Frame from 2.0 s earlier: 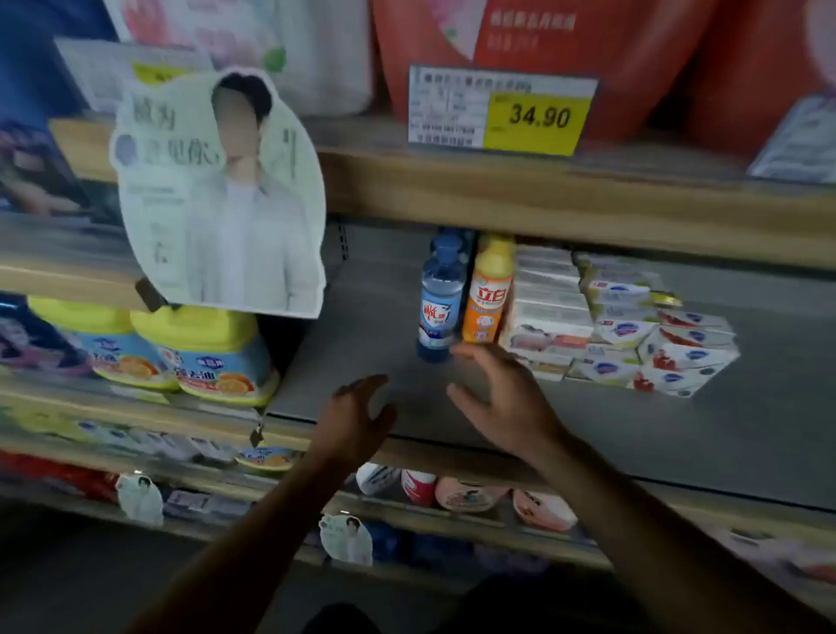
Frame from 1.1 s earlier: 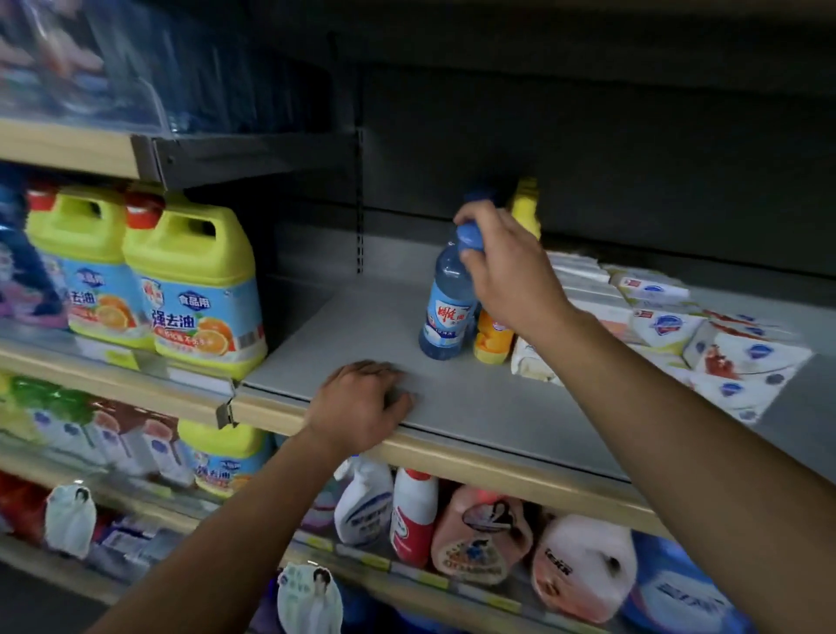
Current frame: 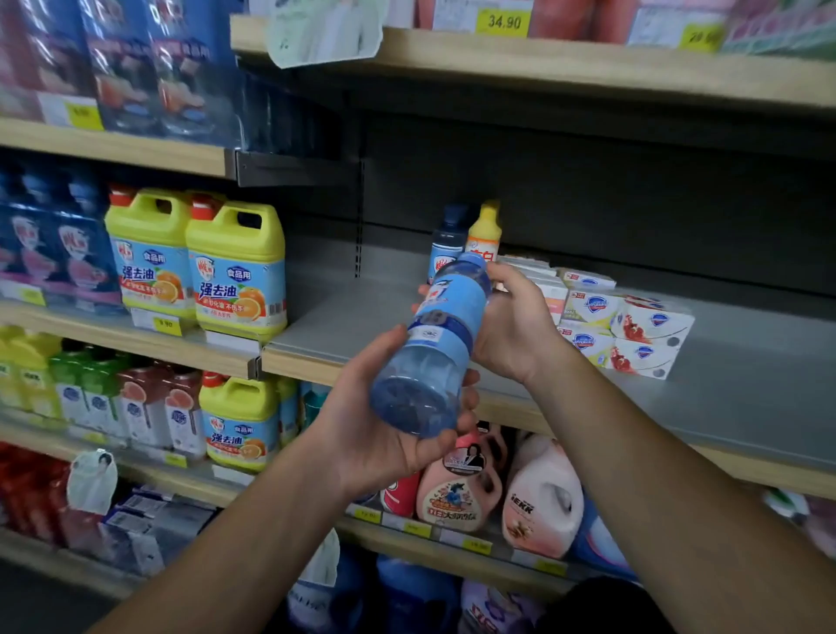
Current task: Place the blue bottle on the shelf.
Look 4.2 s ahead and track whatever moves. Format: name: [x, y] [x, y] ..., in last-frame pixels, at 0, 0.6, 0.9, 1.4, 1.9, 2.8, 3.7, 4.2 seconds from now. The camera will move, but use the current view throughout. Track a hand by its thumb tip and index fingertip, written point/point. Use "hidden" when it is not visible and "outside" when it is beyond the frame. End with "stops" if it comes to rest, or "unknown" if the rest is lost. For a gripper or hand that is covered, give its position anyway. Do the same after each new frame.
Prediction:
blue dish soap bottle: [438, 342] [458, 327] [452, 336] [453, 302] [389, 280] [367, 251] [377, 239] [377, 234]
left hand: [417, 331]/[483, 383] [469, 371]/[451, 356] [445, 321]/[497, 352] [465, 351]/[441, 331] [399, 332]/[380, 306] [377, 277]/[358, 261] [385, 274]/[366, 262] [410, 264]/[406, 262]
right hand: [469, 269]/[435, 283] [453, 254]/[457, 269] [468, 284]/[448, 295] [440, 250]/[460, 255] [401, 279]/[424, 248] [388, 340]/[393, 319] stops

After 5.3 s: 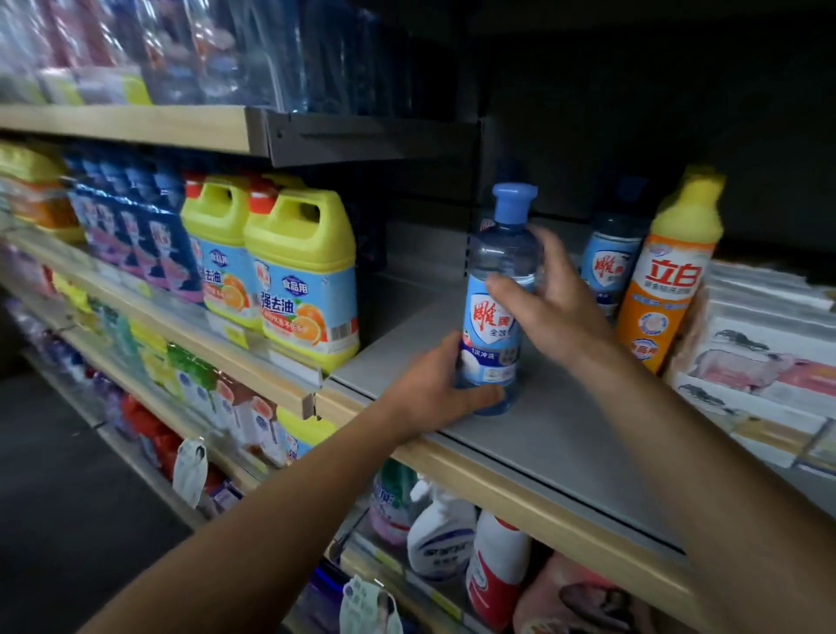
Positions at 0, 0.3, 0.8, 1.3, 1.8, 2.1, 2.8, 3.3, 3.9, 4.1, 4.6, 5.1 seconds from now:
blue dish soap bottle: [496, 303] [487, 310] [456, 298] [439, 291] [471, 298] [477, 302] [494, 293] [480, 259] [478, 244] stops
left hand: [501, 391]/[485, 343] [476, 359]/[481, 339] [432, 322]/[468, 334] [427, 323]/[462, 333] [459, 340]/[464, 324] [478, 366]/[474, 333] [464, 376]/[451, 326] [446, 378]/[432, 351] [447, 381]/[434, 347] [447, 381]/[434, 349] [446, 380]/[432, 347] [447, 381]/[437, 353]
right hand: [490, 275]/[507, 226] [491, 242]/[506, 253] [481, 239]/[485, 246] [487, 221]/[473, 233] [476, 237]/[497, 247] [473, 242]/[503, 249] [477, 314]/[539, 236] [468, 283]/[497, 270] [462, 304]/[488, 286] [465, 299]/[488, 285] [463, 299]/[494, 288] [523, 386]/[540, 364]

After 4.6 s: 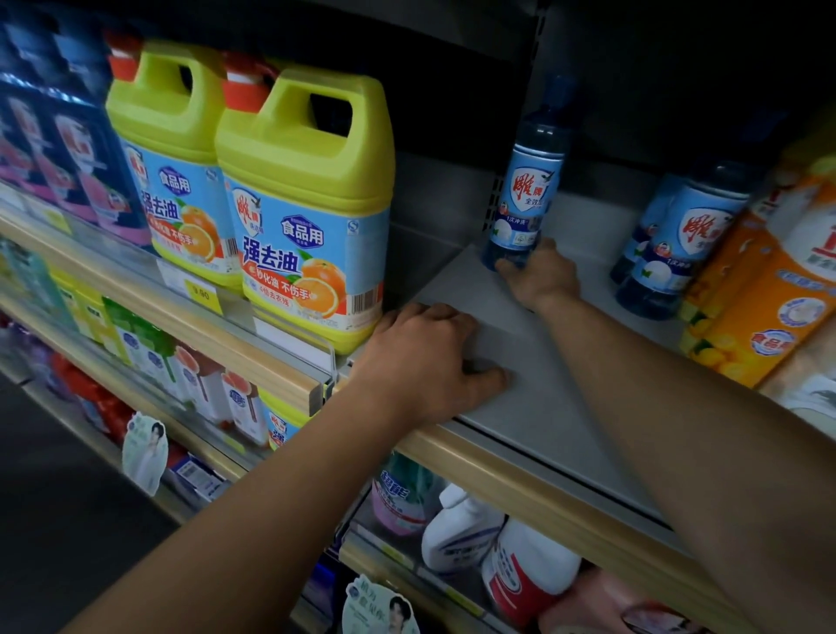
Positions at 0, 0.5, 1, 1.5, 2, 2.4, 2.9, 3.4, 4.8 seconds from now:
blue dish soap bottle: [529, 183] [548, 181] stops
blue dish soap bottle: [690, 229] [690, 229] [690, 229] [690, 229] [693, 229] [680, 280] [709, 304] [731, 376] [713, 304]
left hand: [507, 369]/[477, 321] [512, 373]/[486, 330] [604, 327]/[587, 288] [718, 204]/[676, 176] [710, 239]/[677, 217] [704, 298]/[674, 267] [666, 423]/[632, 352] outside/[827, 422] [759, 443]/[654, 361]
right hand: [498, 257]/[532, 246] [615, 384]/[628, 353] outside outside outside outside [760, 217]/[754, 178] [696, 215]/[656, 274] [689, 177]/[715, 213]

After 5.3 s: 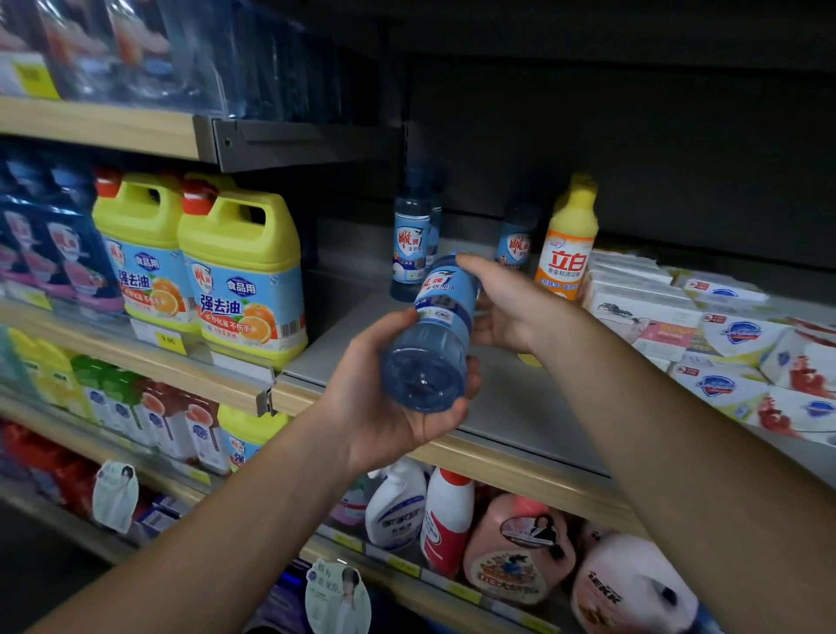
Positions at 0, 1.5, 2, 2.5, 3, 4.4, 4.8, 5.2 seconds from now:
blue dish soap bottle: [435, 329] [400, 257] [393, 249] stops
blue dish soap bottle: [517, 238] [517, 238] [517, 238] [517, 238] [517, 238] [489, 275] [484, 299] [487, 306]
left hand: [430, 319]/[477, 353] [375, 368]/[363, 348] [373, 366]/[363, 349] [373, 366]/[364, 346] [430, 324]/[423, 301] [499, 269]/[487, 238] [495, 312]/[485, 294] [492, 383]/[481, 343]
right hand: [444, 260]/[444, 282] [391, 295]/[413, 281] [384, 283]/[408, 270] [398, 298]/[420, 278] [560, 231]/[599, 210] [556, 233]/[581, 221] [556, 228]/[586, 219] [487, 242]/[488, 239]

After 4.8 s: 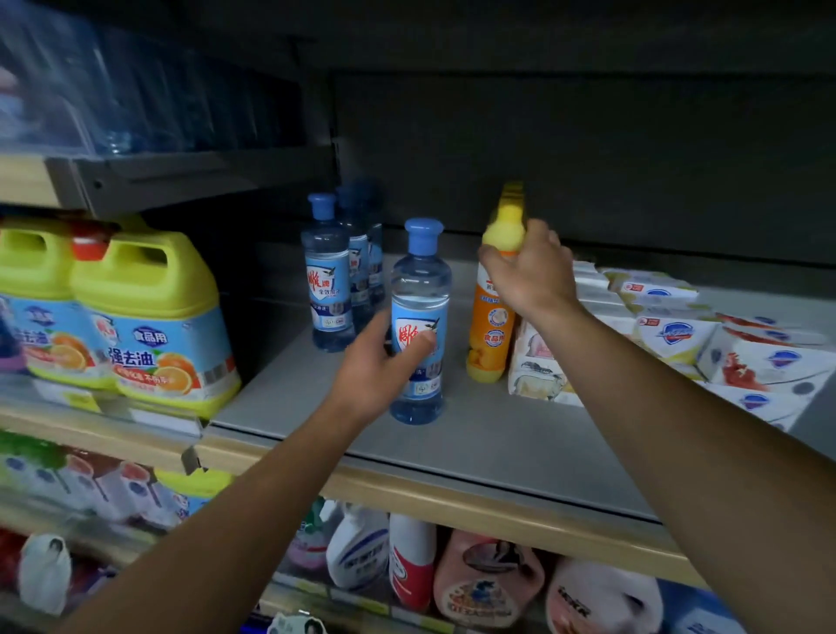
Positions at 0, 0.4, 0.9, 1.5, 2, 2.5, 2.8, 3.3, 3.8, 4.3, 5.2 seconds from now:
blue dish soap bottle: [419, 324] [421, 332] [417, 366] [393, 332] [384, 357] [386, 354] [384, 381] [370, 354] [318, 340] [302, 317] [300, 288]
left hand: [431, 337]/[421, 318] [436, 411]/[424, 368] [422, 366]/[427, 384] [409, 430]/[360, 364] [337, 372]/[432, 396] [410, 418]/[376, 374] [359, 387]/[426, 413] [385, 415]/[382, 391] [345, 398]/[326, 361] [327, 376]/[293, 334] [323, 348]/[290, 328]
right hand: [487, 243]/[518, 230] [411, 268]/[414, 263] [408, 271]/[400, 312] [373, 252]/[407, 260] [426, 285]/[386, 305] [367, 272]/[395, 284] [412, 294]/[388, 320] [355, 268]/[364, 260] [320, 330]/[339, 258] [382, 401]/[390, 372] [385, 403]/[394, 375]

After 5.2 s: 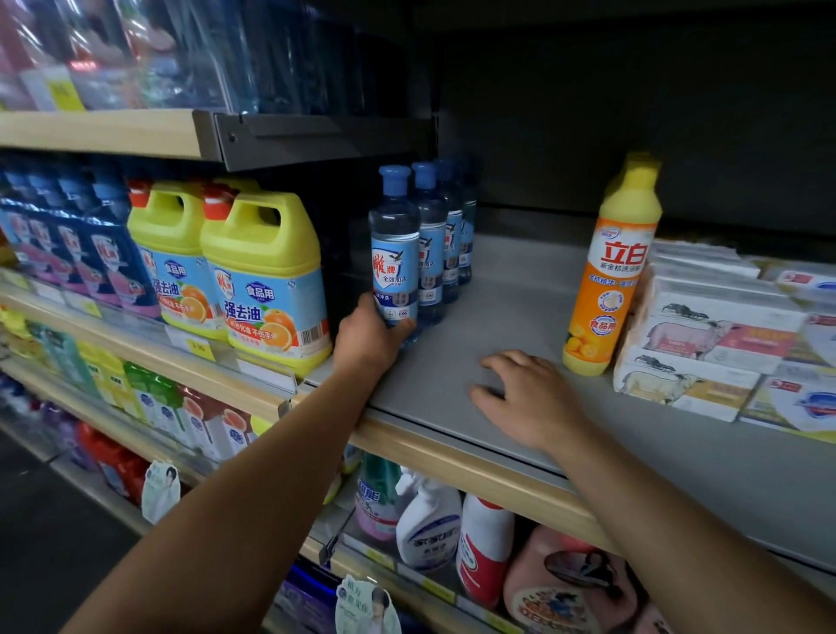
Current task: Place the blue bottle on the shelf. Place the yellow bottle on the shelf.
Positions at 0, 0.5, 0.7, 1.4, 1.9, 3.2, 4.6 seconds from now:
yellow dish soap bottle with orange label: [613, 271] [613, 271] [613, 271] [613, 271] [613, 271] [469, 311] [474, 335]
left hand: [411, 322]/[380, 299] [396, 326]/[368, 298] [399, 323]/[377, 299] [398, 319]/[378, 300] [396, 323]/[371, 305] [469, 362]/[463, 338] [471, 362]/[478, 348]
right hand: [473, 383]/[481, 356] [465, 359]/[475, 332] [437, 317]/[447, 295] [428, 305]/[437, 300] [470, 282]/[481, 272] [480, 218]/[483, 226] [469, 259]/[507, 266]

